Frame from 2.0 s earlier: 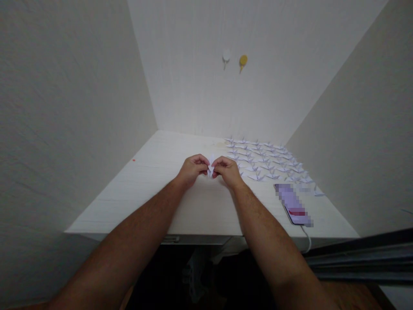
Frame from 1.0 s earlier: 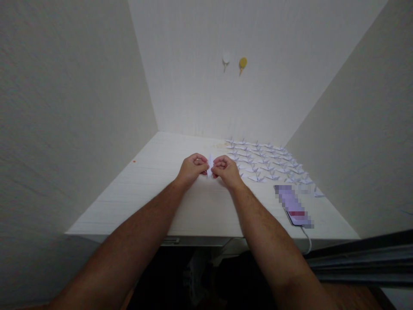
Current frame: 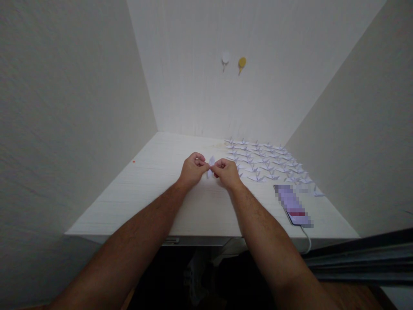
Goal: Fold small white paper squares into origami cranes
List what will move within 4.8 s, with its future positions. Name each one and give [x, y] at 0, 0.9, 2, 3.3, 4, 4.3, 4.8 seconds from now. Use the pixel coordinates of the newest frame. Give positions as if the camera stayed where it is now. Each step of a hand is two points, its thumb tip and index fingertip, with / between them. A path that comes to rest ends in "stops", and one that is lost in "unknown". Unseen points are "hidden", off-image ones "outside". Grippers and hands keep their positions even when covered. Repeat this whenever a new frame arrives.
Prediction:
partly folded white origami paper: [211, 166] [211, 166] [211, 167] [210, 175] [209, 172] [210, 172] [209, 167]
left hand: [211, 167]/[205, 161] [213, 166]/[210, 164] [211, 168]/[208, 164] [211, 170]/[208, 169] [211, 168]/[206, 164] [212, 167]/[206, 164] [214, 172]/[211, 165]

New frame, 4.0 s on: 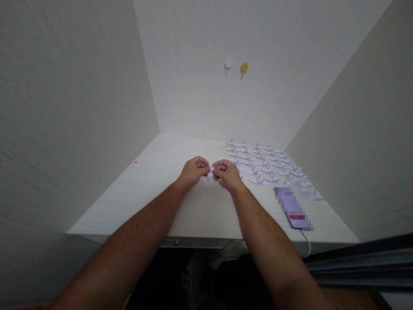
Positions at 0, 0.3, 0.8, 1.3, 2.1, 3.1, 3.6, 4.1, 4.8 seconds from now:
right hand: [212, 171]/[214, 167] [212, 169]/[214, 171] [213, 169]/[214, 170] [212, 168]/[215, 169] [210, 170]/[212, 176] [210, 170]/[211, 176] [211, 167]/[213, 169] stops

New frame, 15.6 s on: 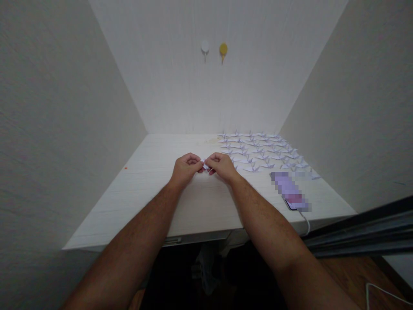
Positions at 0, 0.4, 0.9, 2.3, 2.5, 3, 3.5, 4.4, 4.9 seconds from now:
partly folded white origami paper: [205, 165] [202, 167] [201, 163] [201, 160] [202, 160] [204, 162] [202, 159] [204, 157] [205, 156]
right hand: [204, 161]/[207, 163] [205, 169]/[203, 165] [204, 166]/[204, 165] [200, 160]/[204, 160] [201, 160]/[206, 162] [205, 161]/[207, 163] [206, 160]/[210, 155] [205, 160]/[207, 161] [206, 159]/[208, 159]

